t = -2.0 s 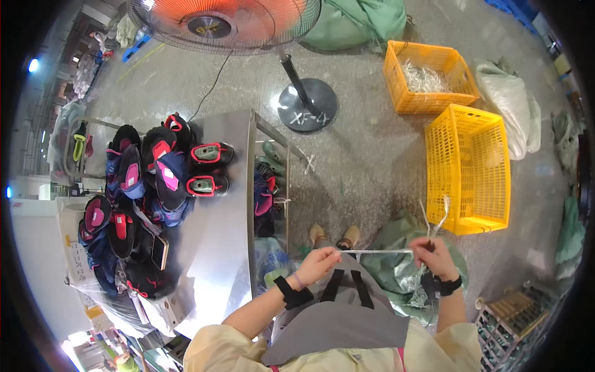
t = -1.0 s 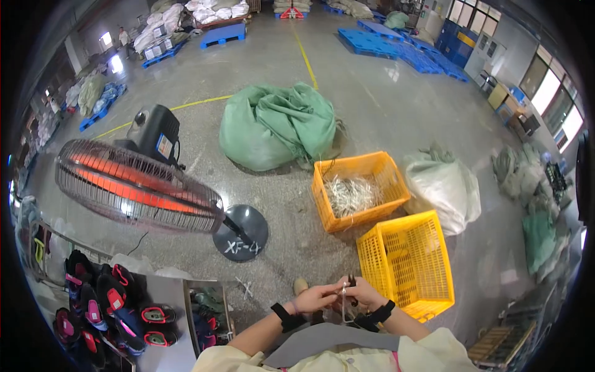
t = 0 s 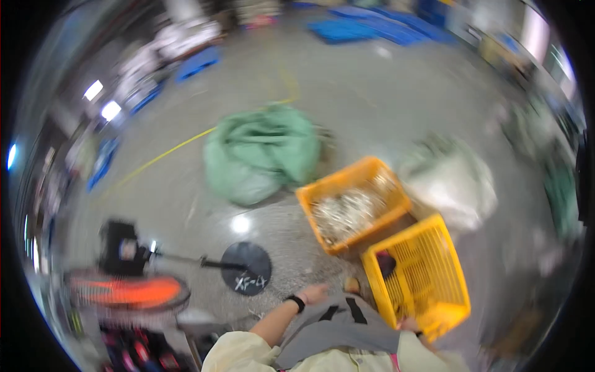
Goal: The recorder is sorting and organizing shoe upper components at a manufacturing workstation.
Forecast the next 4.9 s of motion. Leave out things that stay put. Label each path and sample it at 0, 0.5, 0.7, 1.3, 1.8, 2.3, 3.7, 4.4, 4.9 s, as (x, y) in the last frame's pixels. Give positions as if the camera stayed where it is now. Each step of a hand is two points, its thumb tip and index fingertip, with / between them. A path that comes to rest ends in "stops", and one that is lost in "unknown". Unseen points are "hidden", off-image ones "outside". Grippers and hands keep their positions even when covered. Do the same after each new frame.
black thread snips: hidden hidden (290, 287) (286, 344) (285, 363) (280, 366) hidden hidden outside
left hand: (329, 296)/(332, 287) outside outside outside outside outside outside unknown
right hand: (401, 319)/(400, 322) (324, 265)/(324, 264) (296, 286)/(298, 287) (284, 344)/(288, 344) (285, 365)/(288, 362) (278, 368)/(280, 365) (286, 364)/(288, 362) outside outside

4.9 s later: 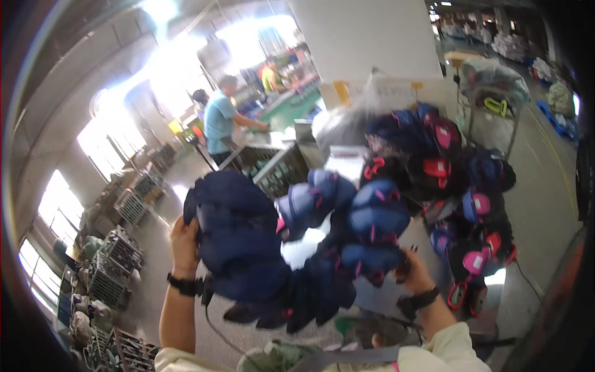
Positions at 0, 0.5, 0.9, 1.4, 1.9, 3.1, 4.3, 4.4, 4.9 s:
black thread snips: (412, 251) (409, 286) (400, 282) hidden hidden hidden hidden hidden hidden
stack of navy and pink shoe uppers: (364, 228) (387, 231) (383, 232) (358, 240) (363, 234) (368, 238) (370, 238) (368, 236) (356, 238)
stack of navy and pink shoe uppers: (242, 251) (317, 232) (321, 229) (305, 226) (311, 224) (308, 242) (309, 243) (309, 242) (305, 239)
left hand: (198, 218)/(201, 212) (304, 284)/(302, 270) (363, 304)/(357, 279) (278, 238)/(282, 230) (312, 257)/(317, 248) (316, 218)/(319, 216) (339, 239)/(336, 235) stops
right hand: (406, 251)/(398, 257) (399, 283)/(414, 272) (385, 285)/(408, 272) (383, 283)/(392, 274) (392, 279)/(398, 264) (378, 223)/(388, 217) (385, 223)/(385, 216) (383, 221)/(382, 215) (340, 229)/(345, 229)

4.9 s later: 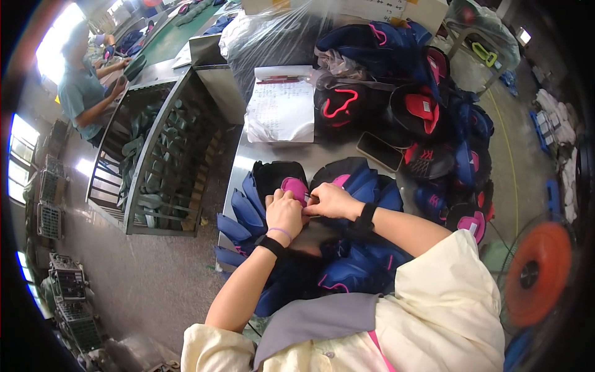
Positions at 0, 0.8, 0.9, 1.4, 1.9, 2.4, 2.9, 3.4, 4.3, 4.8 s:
black thread snips: hidden (370, 177) hidden hidden hidden hidden (299, 242) hidden hidden hidden
stack of navy and pink shoe uppers: (358, 232) (358, 232) (358, 232) (358, 232) (358, 232) (358, 232) (358, 232) (358, 232) (392, 224) (412, 230)
stack of navy and pink shoe uppers: (260, 237) (262, 234) (259, 230) (262, 229) (273, 221) (265, 222) (268, 216) (266, 214) (258, 223) (264, 229)
white tie string: (308, 199) (326, 195) (319, 199) (323, 201) (382, 148) (293, 153) (221, 235) (199, 141) (301, 234) (350, 272)
left hand: (305, 219)/(298, 211) (318, 213)/(308, 213) (317, 205)/(308, 205) (317, 207)/(312, 203) (310, 175)/(300, 178) (288, 194)/(283, 186) (285, 197)/(287, 185) (272, 147)/(274, 145) (333, 264)/(328, 234) (331, 271)/(342, 263)
right hand: (308, 212)/(313, 206) (355, 185)/(348, 187) (332, 204)/(324, 200) (348, 199)/(352, 200) (411, 168)/(412, 169) (288, 158)/(287, 167) (262, 227)/(264, 249) (361, 257)/(391, 224) (361, 272)/(387, 266) (418, 285)/(426, 284)

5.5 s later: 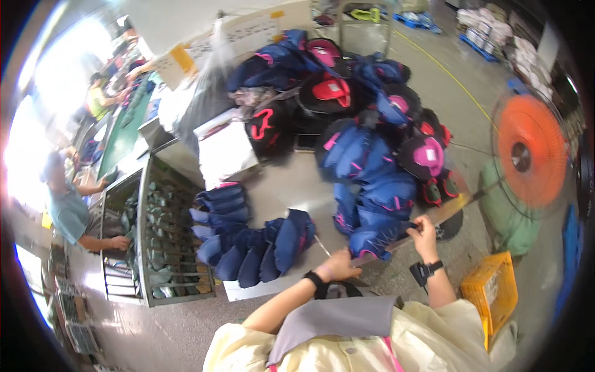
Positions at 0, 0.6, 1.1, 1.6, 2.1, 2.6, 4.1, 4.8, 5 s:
black thread snips: hidden hidden (414, 234) (402, 244) (395, 234) (386, 238) hidden hidden hidden
stack of navy and pink shoe uppers: (370, 191) (369, 191) (370, 198) (370, 193) (371, 195) (369, 200) (372, 218) (121, 269) (110, 248)
white tie string: (323, 246) (339, 268) (299, 227) (288, 208) (279, 191) (271, 176) stops
left hand: (354, 269)/(347, 254) (323, 280)/(320, 279) (281, 235)/(283, 228) (332, 232)/(351, 197) (312, 214)/(313, 206) (354, 266)/(355, 261) (350, 184)/(343, 167) (120, 286)/(112, 267) (104, 269)/(103, 254)
right hand: (409, 230)/(417, 226) (409, 234)/(416, 229) (407, 238)/(415, 228) (398, 242)/(399, 238) (398, 218)/(389, 225) (393, 214)/(387, 223) (371, 297)/(406, 240) (173, 316)/(150, 287) (154, 284)/(135, 261)

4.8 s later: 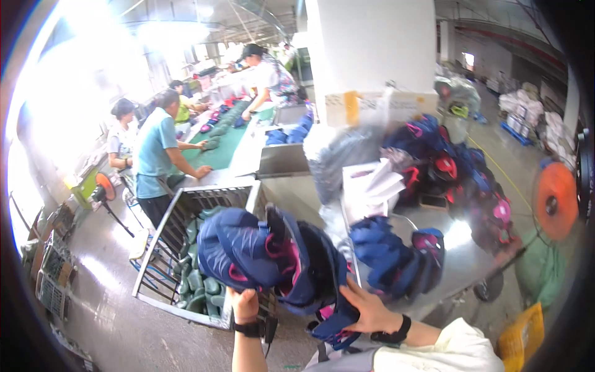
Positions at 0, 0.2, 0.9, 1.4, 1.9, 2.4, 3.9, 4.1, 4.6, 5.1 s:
black thread snips: hidden hidden hidden hidden hidden hidden hidden hidden (182, 267) (138, 328)
stack of navy and pink shoe uppers: (279, 265) (248, 248) (267, 165) (252, 140) (266, 157) hidden (261, 140) stops
stack of navy and pink shoe uppers: (395, 259) (395, 259) (395, 259) (395, 259) (395, 259) (395, 259) (374, 268) (388, 274) (153, 310) outside
white tie string: (404, 219) (404, 219) hidden hidden hidden hidden (421, 244) (382, 227) (166, 251) (132, 326)
left hand: (251, 289)/(233, 265) (209, 263)/(208, 246) (229, 159)/(245, 152) (228, 134)/(226, 136) (246, 148)/(250, 153) (284, 103)/(285, 99) (372, 263)/(369, 263) (337, 285)/(342, 284) outside outside
right hand: (342, 326)/(341, 286) (304, 295)/(299, 261) (282, 172)/(280, 145) (267, 132)/(267, 115) (274, 147)/(281, 144) (293, 114)/(292, 115) (428, 259)/(431, 262) (436, 237)/(438, 239) (176, 271)/(185, 275) (134, 328)/(137, 329)

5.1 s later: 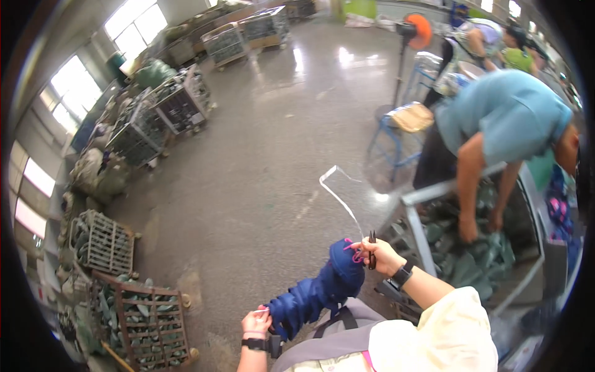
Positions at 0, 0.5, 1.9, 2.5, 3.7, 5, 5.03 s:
black thread snips: (372, 249) (322, 107) hidden (381, 30) hidden (393, 23) (392, 24)
stack of navy and pink shoe uppers: (316, 290) (228, 88) (334, 20) (365, 16) (480, 44) (452, 15) (452, 15)
white tie string: (339, 200) hidden hidden (383, 27) (482, 61) (395, 16) (397, 18)
left hand: (254, 311)/(257, 308) (191, 169)/(194, 167) (320, 36)/(324, 35) (344, 24)/(344, 26) (485, 54)/(483, 54) (403, 11)/(401, 11) (404, 13)/(402, 12)
right hand: (363, 240)/(366, 246) (325, 87)/(320, 86) (349, 37)/(349, 37) (380, 29)/(380, 29) (474, 57)/(473, 57) (394, 24)/(395, 25) (394, 25)/(394, 25)

